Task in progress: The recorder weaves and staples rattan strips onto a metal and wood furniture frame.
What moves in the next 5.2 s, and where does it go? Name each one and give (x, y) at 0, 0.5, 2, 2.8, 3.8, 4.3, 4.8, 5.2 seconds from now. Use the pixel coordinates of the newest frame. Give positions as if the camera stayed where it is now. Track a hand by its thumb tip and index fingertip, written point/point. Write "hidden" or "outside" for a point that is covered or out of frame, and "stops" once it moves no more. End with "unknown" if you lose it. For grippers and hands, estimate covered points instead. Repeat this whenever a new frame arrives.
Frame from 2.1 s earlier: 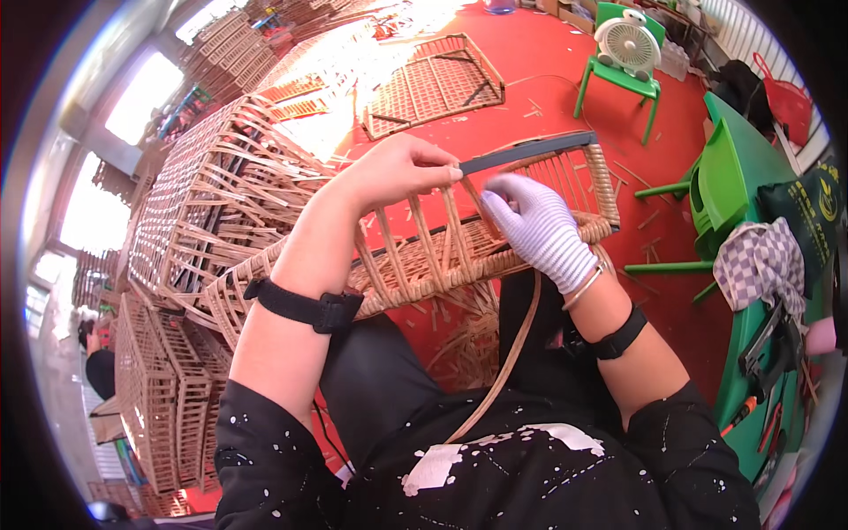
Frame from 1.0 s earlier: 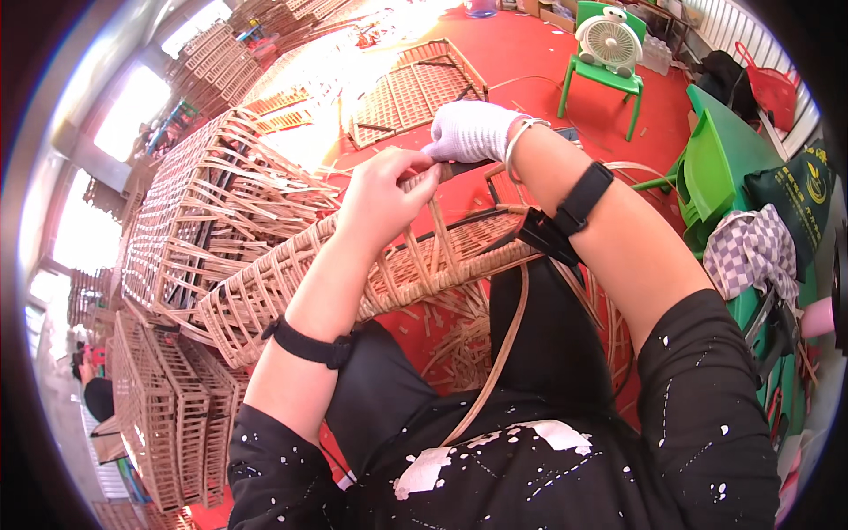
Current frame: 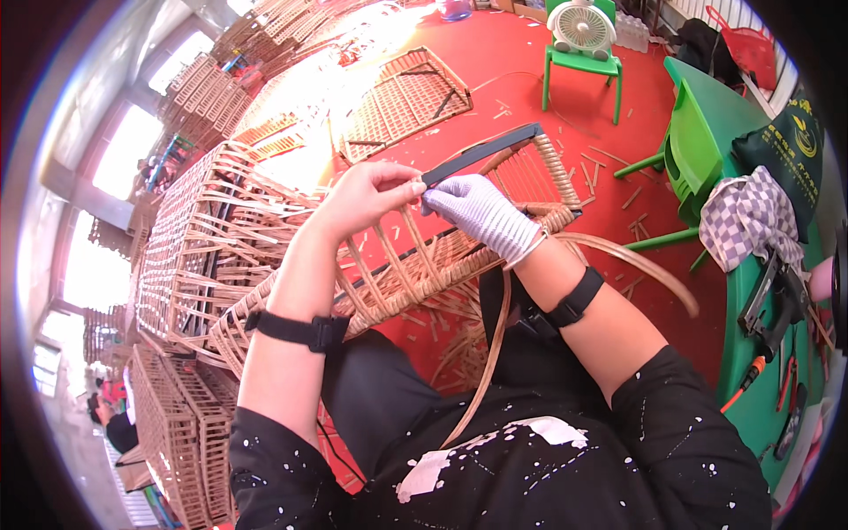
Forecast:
rattan-wrapped metal frame: (400, 258) (408, 253) (402, 244) (393, 261) (362, 275) (362, 278) (362, 276) (390, 259)
black pneumatic staple gun: (776, 302) (776, 302) (776, 302) (769, 298) (391, 244) (411, 232) (424, 220) (599, 229)
tan rattan strip: (413, 232) (414, 238) (409, 223) (440, 224) (467, 213) (469, 214) (462, 215) (448, 228)
left hand: (421, 190)/(422, 187) (419, 195)/(414, 185) (415, 156)/(412, 184) (435, 150)/(433, 184) (448, 147)/(451, 176) (448, 147)/(451, 173) (450, 147)/(448, 175) (438, 152)/(436, 183)
right hand: (419, 196)/(424, 212) (425, 177)/(428, 205) (791, 318)/(783, 355) (781, 282)/(773, 284) (503, 239)/(519, 224) (512, 231)/(525, 217) (509, 227)/(520, 221) (638, 238)/(646, 232)

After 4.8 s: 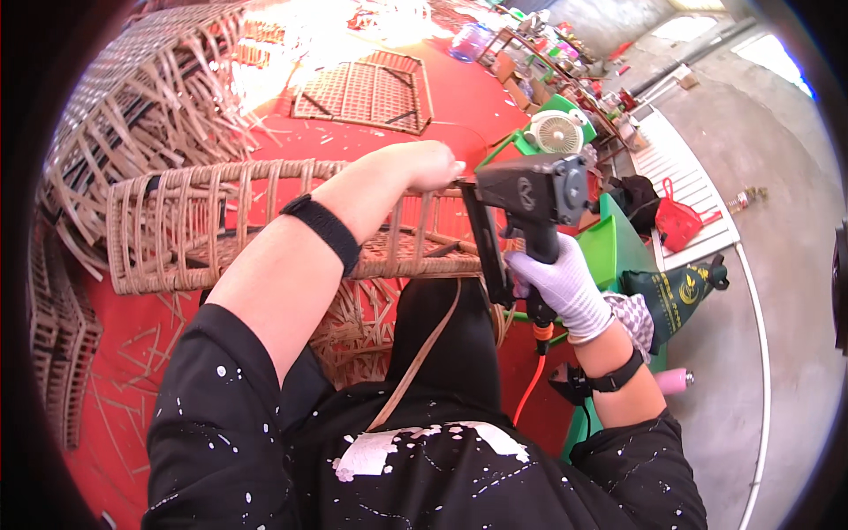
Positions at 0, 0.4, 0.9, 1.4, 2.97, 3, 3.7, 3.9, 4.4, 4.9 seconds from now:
rattan-wrapped metal frame: (305, 225) (351, 224) (373, 212) (354, 202) (360, 223) (360, 222) (357, 224) (350, 229) (344, 224) (338, 224)
black pneumatic staple gun: (526, 223) (604, 277) (621, 391) (630, 377) stops
red-handled scissors: (630, 434) (630, 434) (630, 434) (630, 434) (529, 200) (525, 199) (555, 215) (590, 272) (631, 314) (626, 318)
tan rattan strip: (425, 223) (431, 231) (432, 223) hidden (463, 214) (463, 213) (454, 230) stops
left hand: (469, 170)/(440, 186) (458, 166)/(428, 186) (432, 151)/(406, 173) (413, 126)/(408, 144) (464, 145)/(452, 169) (465, 145)/(452, 169) (452, 136)/(439, 157) (449, 152)/(411, 173) (406, 153)/(357, 174) (376, 149)/(328, 160)
right hand: (509, 255)/(513, 254) (583, 299)/(584, 298) (628, 383)/(623, 385) (626, 407)/(636, 407) (535, 232)/(542, 202) (532, 230)/(538, 201) (542, 239)/(555, 222) (568, 295)/(586, 277) (598, 323)/(616, 311) (594, 329)/(611, 316)

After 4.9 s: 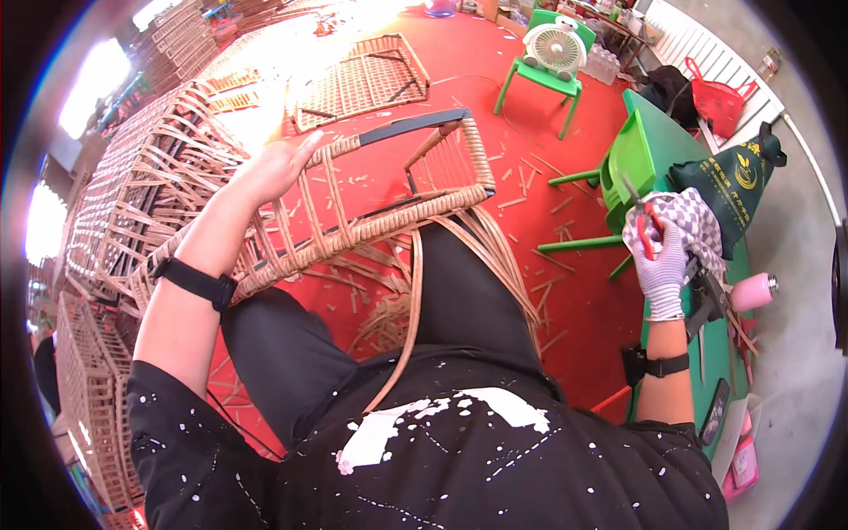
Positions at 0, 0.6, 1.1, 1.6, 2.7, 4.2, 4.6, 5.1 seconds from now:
rattan-wrapped metal frame: (318, 212) (318, 216) (313, 223) (333, 211) (322, 192) (334, 199) stops
red-handled scissors: (643, 212) (714, 364) hidden hidden hidden (704, 369) stops
tan rattan strip: (412, 329) (412, 329) (412, 329) (412, 329) (419, 308) (381, 132) (384, 173) (385, 176)
left hand: (316, 139)/(293, 165) (322, 138)/(316, 147) (331, 141)/(308, 172) (353, 137)/(327, 171) (345, 115)/(319, 153) (349, 136)/(341, 138) (380, 141)/(387, 133) (388, 145)/(388, 141)
right hand: (640, 240)/(656, 220) (705, 365)/(719, 374) (547, 169)/(544, 160) (489, 181)/(505, 160) (424, 222)/(419, 212) (378, 147)/(373, 178) (381, 145)/(373, 169) (385, 153)/(378, 157)

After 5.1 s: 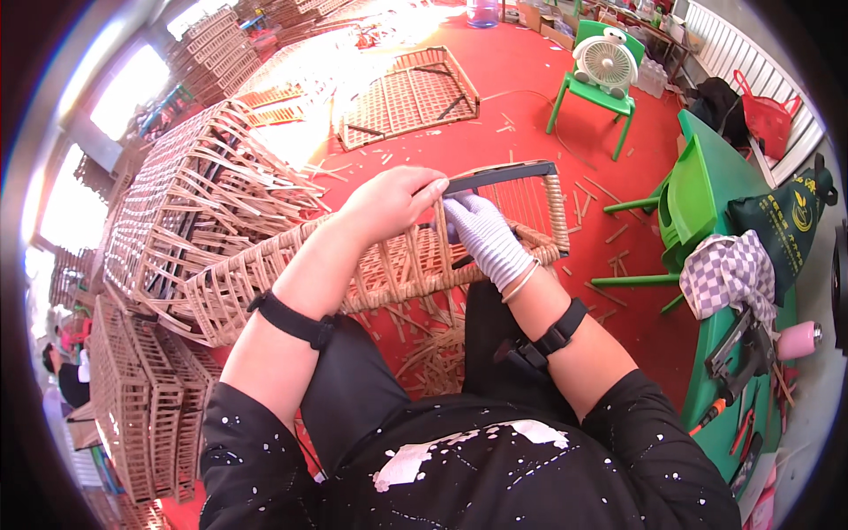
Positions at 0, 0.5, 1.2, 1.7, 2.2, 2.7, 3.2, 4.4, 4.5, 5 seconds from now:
rattan-wrapped metal frame: (382, 254) (380, 249) (377, 254) (372, 257) (362, 262) (370, 262) (373, 262) (376, 259) stops
tan rattan strip: (440, 225) (437, 220) (442, 224) (450, 219) (450, 202) (451, 228) (452, 224) (453, 186) (448, 184) (469, 204)
left hand: (443, 192)/(443, 184) (441, 226)/(429, 233) (442, 216)/(432, 226) (438, 199)/(421, 202) (439, 193)/(425, 174) (448, 192)/(442, 175) (453, 190)/(451, 186) (455, 193)/(442, 149) (452, 194)/(433, 141) (435, 212)/(426, 205)
right hand: (440, 198)/(432, 200) (445, 196)/(444, 212) (449, 210)/(455, 228) (458, 224)/(467, 246) (430, 144)/(458, 149) (437, 178)/(458, 179) (474, 210)/(477, 192) (453, 169)/(469, 162) (441, 171)/(448, 176) (469, 208)/(463, 221)

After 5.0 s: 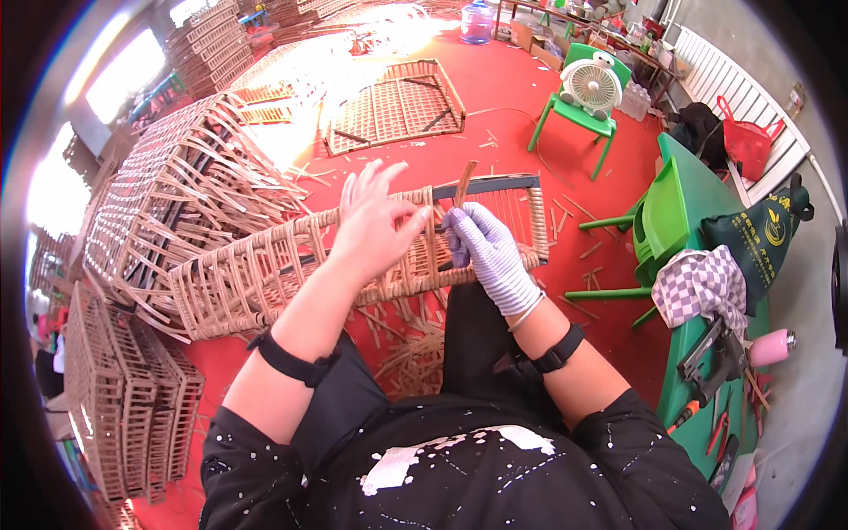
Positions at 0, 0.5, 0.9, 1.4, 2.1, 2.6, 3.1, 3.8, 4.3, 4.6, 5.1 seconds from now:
tan rattan strip: (453, 212) (454, 211) (435, 183) (432, 227) (435, 229) (435, 227) (435, 239) (429, 232) (429, 231) (430, 239) (430, 239)
left hand: (422, 217)/(413, 211) (430, 209)/(422, 219) (434, 211)/(412, 210) (438, 196)/(427, 180) (440, 181)/(431, 194) (436, 178)/(426, 197) (442, 195)/(425, 199) (445, 199)/(445, 191) (449, 198)/(448, 197) (442, 210)/(449, 186) (454, 201)/(445, 186)
right hand: (456, 214)/(449, 226) (459, 212)/(455, 223) (416, 152)/(430, 154) (424, 186)/(436, 187) (448, 202)/(449, 226) (439, 161)/(462, 172) (429, 181)/(449, 181) (460, 155)/(466, 162) (453, 197)/(450, 220) (459, 195)/(453, 218) (451, 217)/(444, 237)

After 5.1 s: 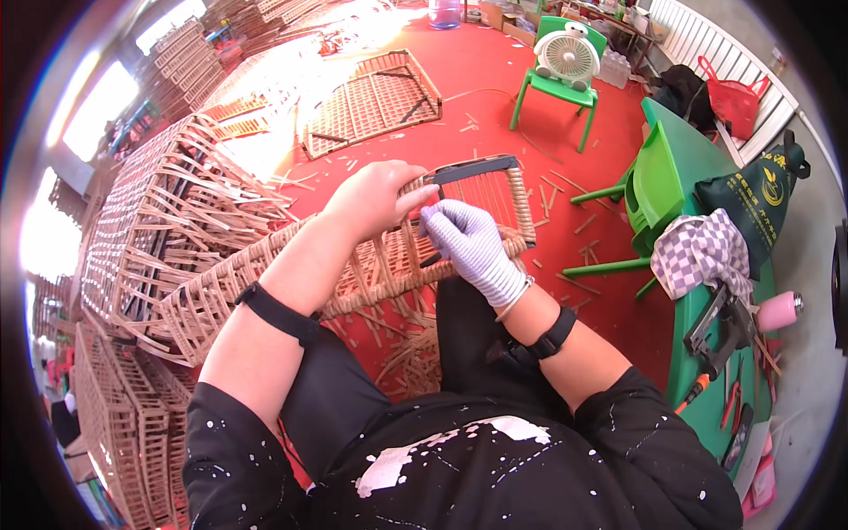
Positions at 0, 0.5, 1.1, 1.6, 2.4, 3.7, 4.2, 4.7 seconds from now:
rattan-wrapped metal frame: (351, 258) (358, 261) (385, 245) (352, 264) (335, 269) (342, 266) (374, 255) (381, 236)
black pneumatic staple gun: (721, 329) (721, 329) (718, 327) (719, 320) (548, 217) (527, 212) (726, 340) (725, 335)
tan rattan strip: (409, 236) (412, 234) (404, 225) (418, 231) (424, 230) (424, 229) (398, 223) (393, 217)
left hand: (430, 192)/(420, 178) (440, 177)/(416, 194) (431, 162)/(407, 188) (446, 165)/(422, 189) (446, 161)/(422, 188) (440, 157)/(425, 186) (403, 143)/(416, 163) (401, 141)/(410, 158)
right hand: (427, 211)/(423, 231) (541, 304)/(539, 314) (727, 342)/(718, 372) (728, 316)/(721, 319) (555, 253)/(569, 254) (539, 246)/(552, 244) (735, 331)/(730, 331) (739, 343)/(735, 340)

